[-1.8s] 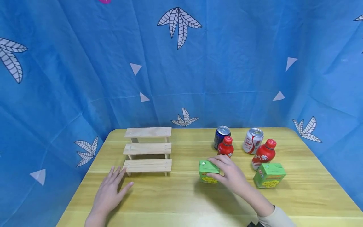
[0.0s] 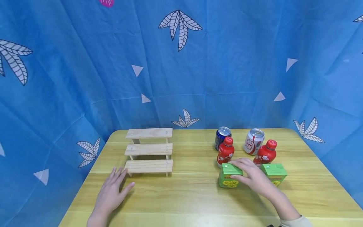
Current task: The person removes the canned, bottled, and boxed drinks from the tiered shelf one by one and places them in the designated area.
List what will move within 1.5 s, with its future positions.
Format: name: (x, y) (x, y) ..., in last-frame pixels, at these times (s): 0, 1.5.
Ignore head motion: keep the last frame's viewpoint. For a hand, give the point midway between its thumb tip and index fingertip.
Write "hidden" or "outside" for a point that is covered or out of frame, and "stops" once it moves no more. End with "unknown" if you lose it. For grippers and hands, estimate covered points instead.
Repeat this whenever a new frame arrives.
left hand: (133, 174) (140, 154)
right hand: (231, 168) (246, 157)

